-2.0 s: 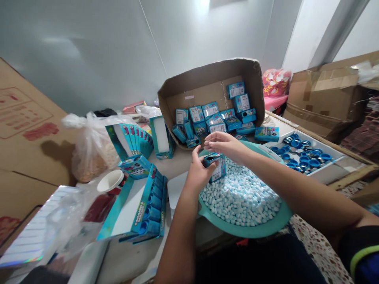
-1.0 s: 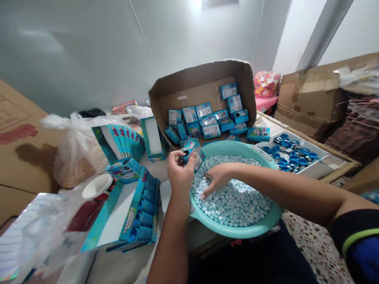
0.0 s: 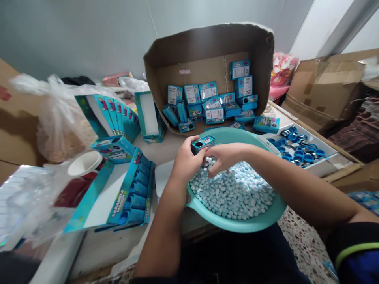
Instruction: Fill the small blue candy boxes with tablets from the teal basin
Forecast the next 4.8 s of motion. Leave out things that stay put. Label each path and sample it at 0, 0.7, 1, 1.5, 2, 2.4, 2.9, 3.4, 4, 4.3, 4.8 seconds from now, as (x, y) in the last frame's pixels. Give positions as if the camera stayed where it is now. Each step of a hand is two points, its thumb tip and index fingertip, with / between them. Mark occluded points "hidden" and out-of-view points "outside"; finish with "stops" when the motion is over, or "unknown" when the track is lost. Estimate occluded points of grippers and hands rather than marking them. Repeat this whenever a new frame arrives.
small blue candy box: (203, 146) (209, 155) (209, 155) (207, 153) (201, 145) (202, 147) (195, 142) (196, 143) (212, 153) (209, 155) (208, 153)
handful of pale blue tablets: hidden hidden hidden hidden hidden hidden hidden hidden (213, 130) (208, 140) (205, 140)
left hand: (206, 148)/(199, 136) (218, 158)/(217, 147) (217, 157)/(216, 149) (215, 152)/(213, 145) (207, 146)/(198, 134) (208, 148)/(202, 138) (198, 139)/(188, 132) (200, 141)/(191, 134) (217, 154)/(212, 144) (218, 156)/(216, 146) (217, 155)/(215, 140)

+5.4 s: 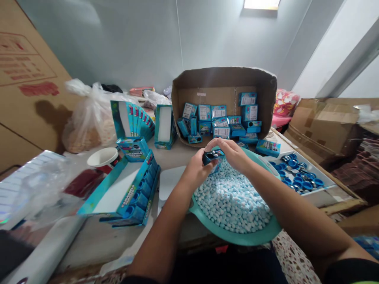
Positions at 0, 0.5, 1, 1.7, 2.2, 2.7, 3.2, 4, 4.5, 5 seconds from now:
small blue candy box: (213, 159) (208, 156) (208, 154) (208, 156) (179, 145) (170, 173) (169, 175) stops
left hand: (217, 159)/(213, 151) (213, 156)/(208, 148) (212, 156)/(206, 147) (213, 158)/(209, 149) (184, 149)/(171, 142) (173, 160)/(163, 162) (156, 151)/(160, 153) (153, 152)/(157, 154) (174, 165)/(177, 160) (163, 167)/(168, 152)
right hand: (216, 138)/(209, 154) (213, 144)/(211, 150) (218, 144)/(211, 144) (210, 152)/(206, 154) (206, 158)/(205, 155) (198, 174)/(204, 170) (203, 179)/(209, 176) (210, 182)/(212, 181) stops

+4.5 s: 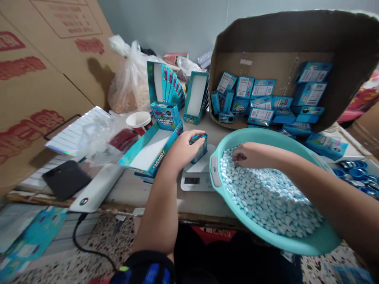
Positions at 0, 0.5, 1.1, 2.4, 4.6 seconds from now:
left hand: (203, 138)/(205, 133) (190, 138)/(197, 123) (197, 138)/(198, 127) (183, 125)/(183, 119) (180, 126)/(182, 119)
right hand: (239, 163)/(237, 165) (238, 163)/(240, 166) (238, 164)/(240, 167) (243, 166)/(243, 167) (242, 152)/(243, 158)

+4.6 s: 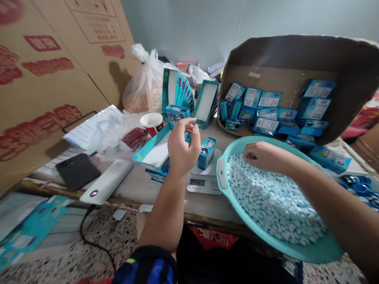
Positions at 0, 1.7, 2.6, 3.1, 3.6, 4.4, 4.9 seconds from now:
left hand: (195, 127)/(197, 122) (195, 125)/(185, 115) (254, 185)/(255, 185) (255, 197)/(258, 186) (257, 180)/(257, 181) (253, 177)/(246, 179) unknown
right hand: (249, 158)/(249, 164) (240, 173)/(239, 176) (231, 154)/(236, 154) unknown

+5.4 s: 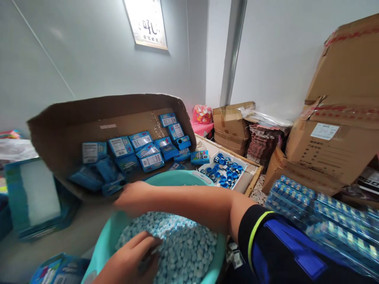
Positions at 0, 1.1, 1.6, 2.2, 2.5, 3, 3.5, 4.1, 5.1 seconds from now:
left hand: (154, 250)/(164, 250) outside outside outside outside outside (148, 273)/(148, 263) (145, 271)/(152, 268) outside
right hand: (127, 209)/(127, 212) (140, 213)/(135, 212) (140, 213)/(135, 212) (140, 213)/(135, 212) (141, 214)/(135, 214) stops

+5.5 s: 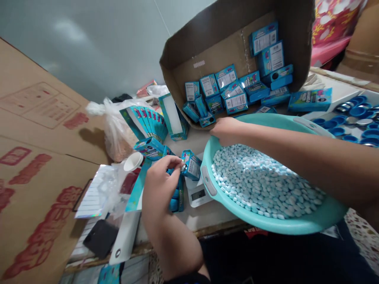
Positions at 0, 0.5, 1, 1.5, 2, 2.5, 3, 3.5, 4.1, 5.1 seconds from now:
left hand: (180, 164)/(183, 165) (180, 165)/(183, 166) (179, 163)/(181, 161) (173, 159)/(173, 155) (181, 161)/(180, 159) (169, 156)/(169, 152) (173, 156)/(173, 153) (179, 156)/(178, 152) (235, 183)/(235, 180) (182, 165)/(185, 165)

